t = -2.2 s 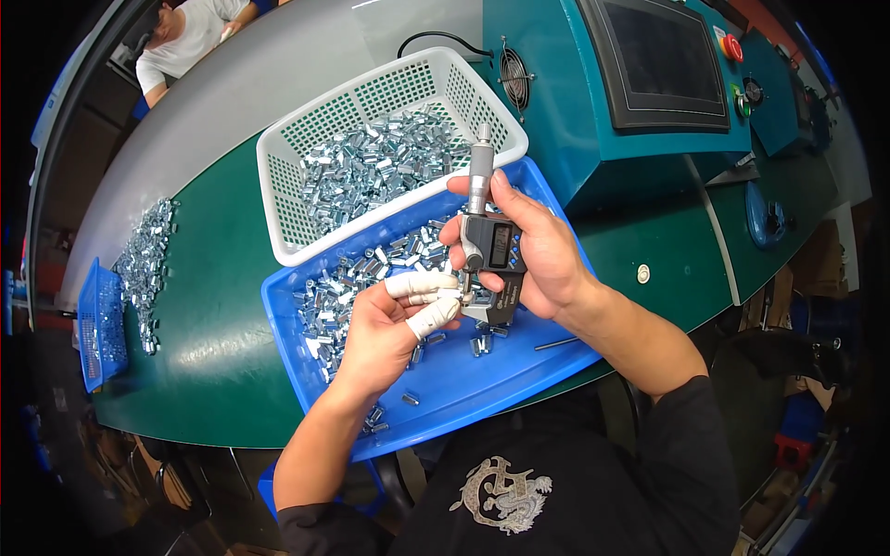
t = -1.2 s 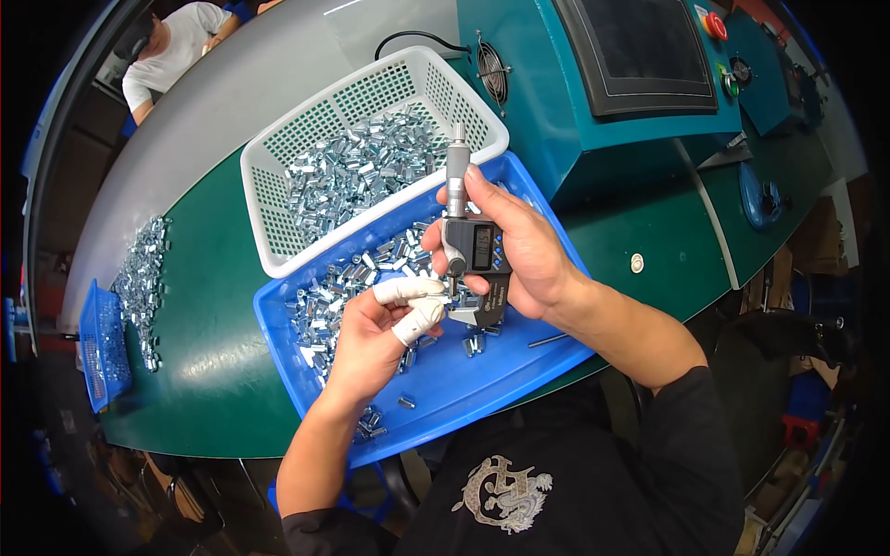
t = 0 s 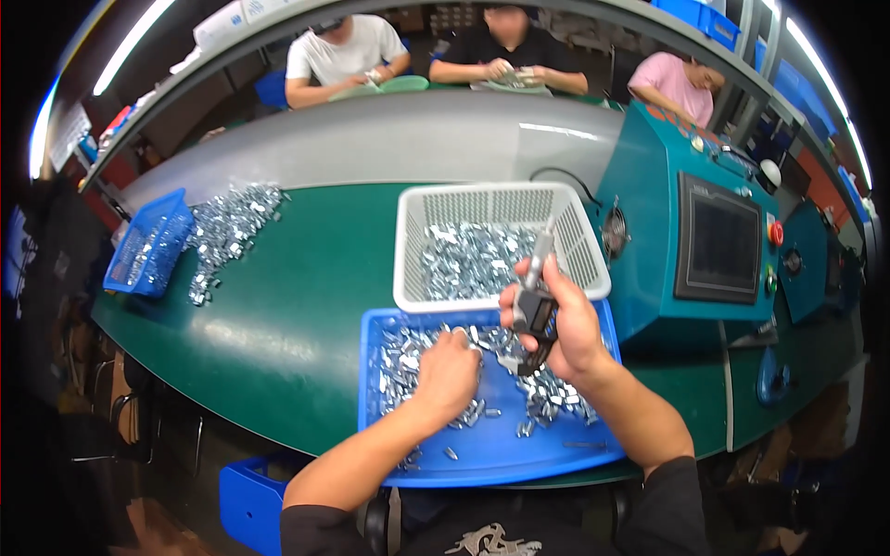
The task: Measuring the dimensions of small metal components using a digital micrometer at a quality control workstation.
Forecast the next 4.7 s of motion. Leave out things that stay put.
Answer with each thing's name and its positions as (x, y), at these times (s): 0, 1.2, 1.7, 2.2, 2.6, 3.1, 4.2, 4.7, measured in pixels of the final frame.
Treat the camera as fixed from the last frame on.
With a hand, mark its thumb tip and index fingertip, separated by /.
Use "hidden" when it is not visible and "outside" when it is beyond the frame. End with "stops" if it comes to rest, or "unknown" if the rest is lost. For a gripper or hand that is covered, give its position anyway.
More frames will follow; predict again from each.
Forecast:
left hand: (470, 366)/(471, 364) (495, 347)/(500, 333) (500, 353)/(504, 337) (499, 352)/(502, 336) (477, 309)/(470, 287) (478, 380)/(475, 364) (499, 349)/(501, 338) (501, 350)/(502, 338)

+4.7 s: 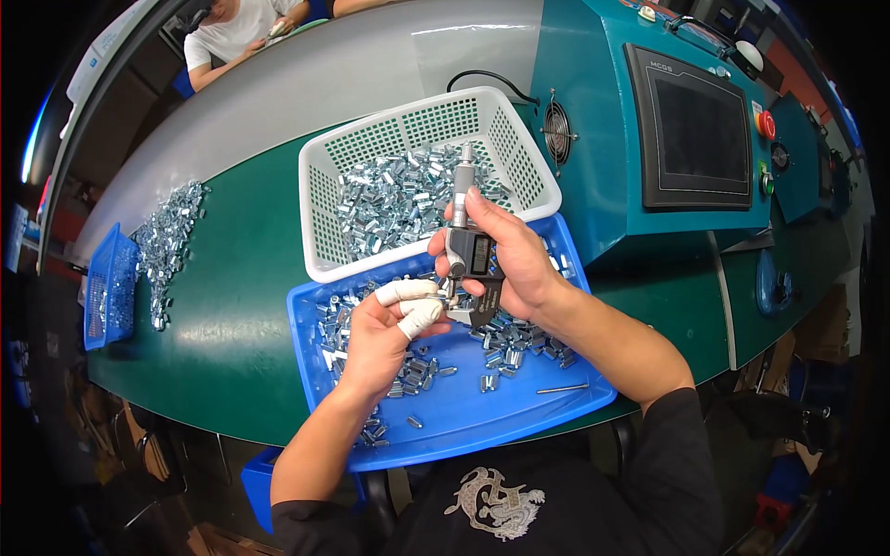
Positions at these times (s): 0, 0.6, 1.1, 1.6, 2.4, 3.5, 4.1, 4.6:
small silver metal sleeve: (449, 302) (428, 283) hidden hidden hidden hidden hidden hidden
small silver metal sleeve: hidden hidden hidden (433, 296) (450, 303) (437, 287) hidden hidden
left hand: (435, 305)/(436, 289) (418, 292)/(411, 270) (406, 325)/(395, 314) (428, 325)/(425, 309) (439, 308)/(443, 290) (428, 299)/(425, 284) (424, 353)/(417, 332) (431, 306)/(432, 296)

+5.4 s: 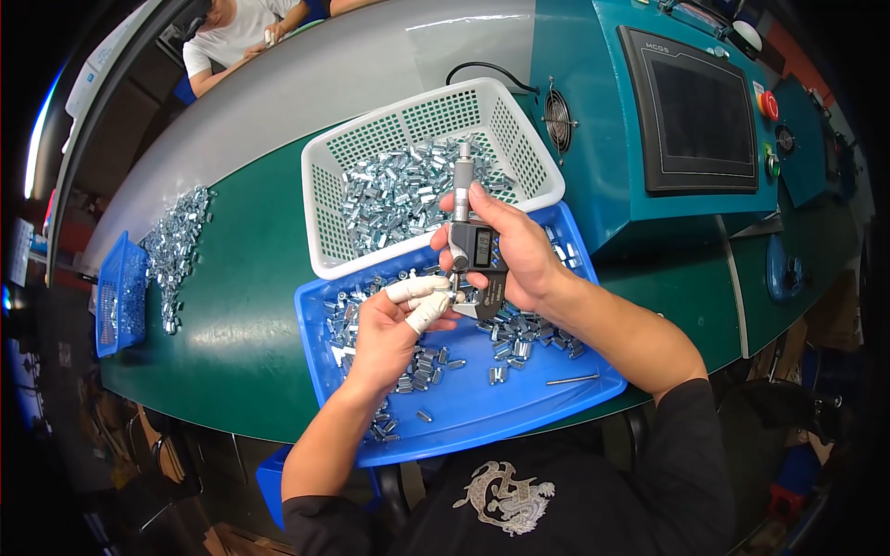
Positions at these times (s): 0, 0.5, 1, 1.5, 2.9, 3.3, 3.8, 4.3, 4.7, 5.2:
digital micrometer: (471, 245) (475, 247) (489, 234) (503, 249) (531, 248) (499, 250) (460, 243) (464, 247) (464, 250) (470, 254)
small silver metal sleeve: hidden hidden hidden hidden (481, 287) (464, 290) (443, 295) (450, 301) (447, 304) (443, 306)
left hand: (443, 298)/(449, 283) (446, 299)/(449, 284) (384, 239)/(368, 217) (434, 268)/(419, 269) (472, 300)/(477, 283) (452, 301)/(461, 283) (429, 301)/(435, 282) (435, 311)/(441, 289) (438, 315)/(442, 290) (440, 319)/(440, 293)
right hand: (480, 184)/(445, 204) (479, 186)/(452, 210) (495, 173)/(462, 192) (514, 189)/(484, 202) (548, 190)/(507, 203) (513, 183)/(471, 197) (474, 172)/(427, 197) (467, 182)/(436, 210) (468, 184)/(437, 217) (479, 182)/(441, 216)

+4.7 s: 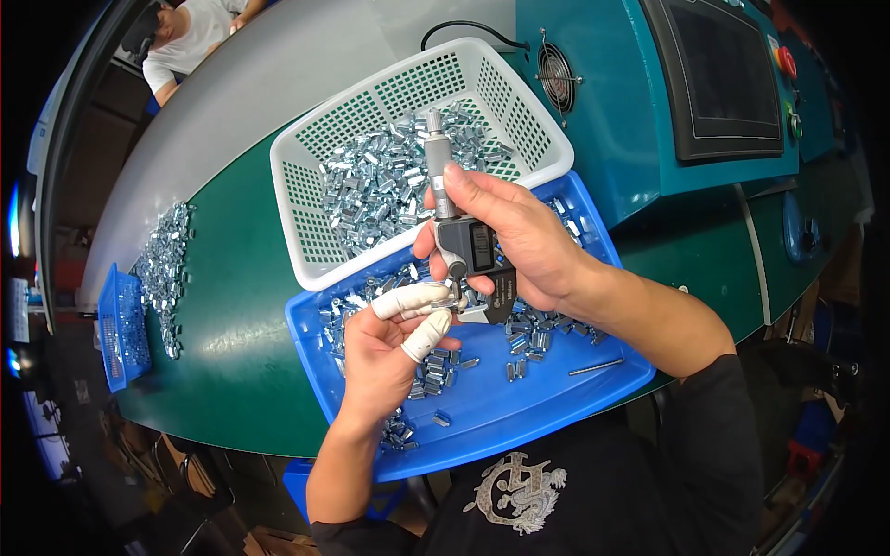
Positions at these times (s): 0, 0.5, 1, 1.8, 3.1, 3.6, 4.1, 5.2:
digital micrometer: (464, 243) (472, 247) (473, 240) (489, 238) (482, 257) (484, 261) (485, 265) (498, 251)
small silver metal sleeve: (452, 304) (447, 307) (413, 271) hidden hidden hidden hidden hidden
pile of silver metal sleeves: (428, 364) (428, 364) (428, 364) (401, 319) (398, 328) (402, 333) (413, 330) (417, 320)
left hand: (443, 319)/(444, 288) (445, 323)/(442, 292) (412, 286)/(394, 257) (458, 347)/(440, 353) (387, 418)/(376, 424) (389, 408)/(364, 419) (459, 403)/(441, 394) (527, 373)/(551, 360)
right hand: (460, 164)/(428, 207) (473, 161)/(431, 205) (474, 155)/(430, 199) (490, 155)/(440, 192) (479, 179)/(436, 213) (479, 184)/(435, 220) (481, 187)/(436, 222) (501, 168)/(450, 204)

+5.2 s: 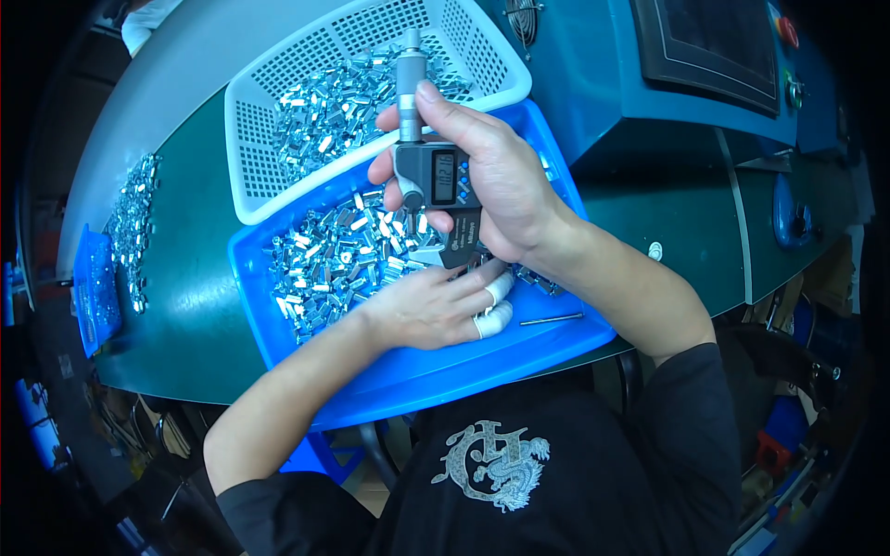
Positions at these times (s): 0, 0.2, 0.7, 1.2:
digital micrometer: (432, 174) (446, 155) (455, 159) (456, 171)
pile of silver metal sleeves: (362, 257) (364, 246) (379, 245) (355, 258)
left hand: (477, 320)/(504, 307) (457, 301)/(478, 290) (366, 272)/(342, 234) (392, 329)/(306, 286)
right hand: (436, 82)/(384, 125) (458, 69)/(399, 104) (471, 72)/(413, 101) (464, 78)/(404, 114)

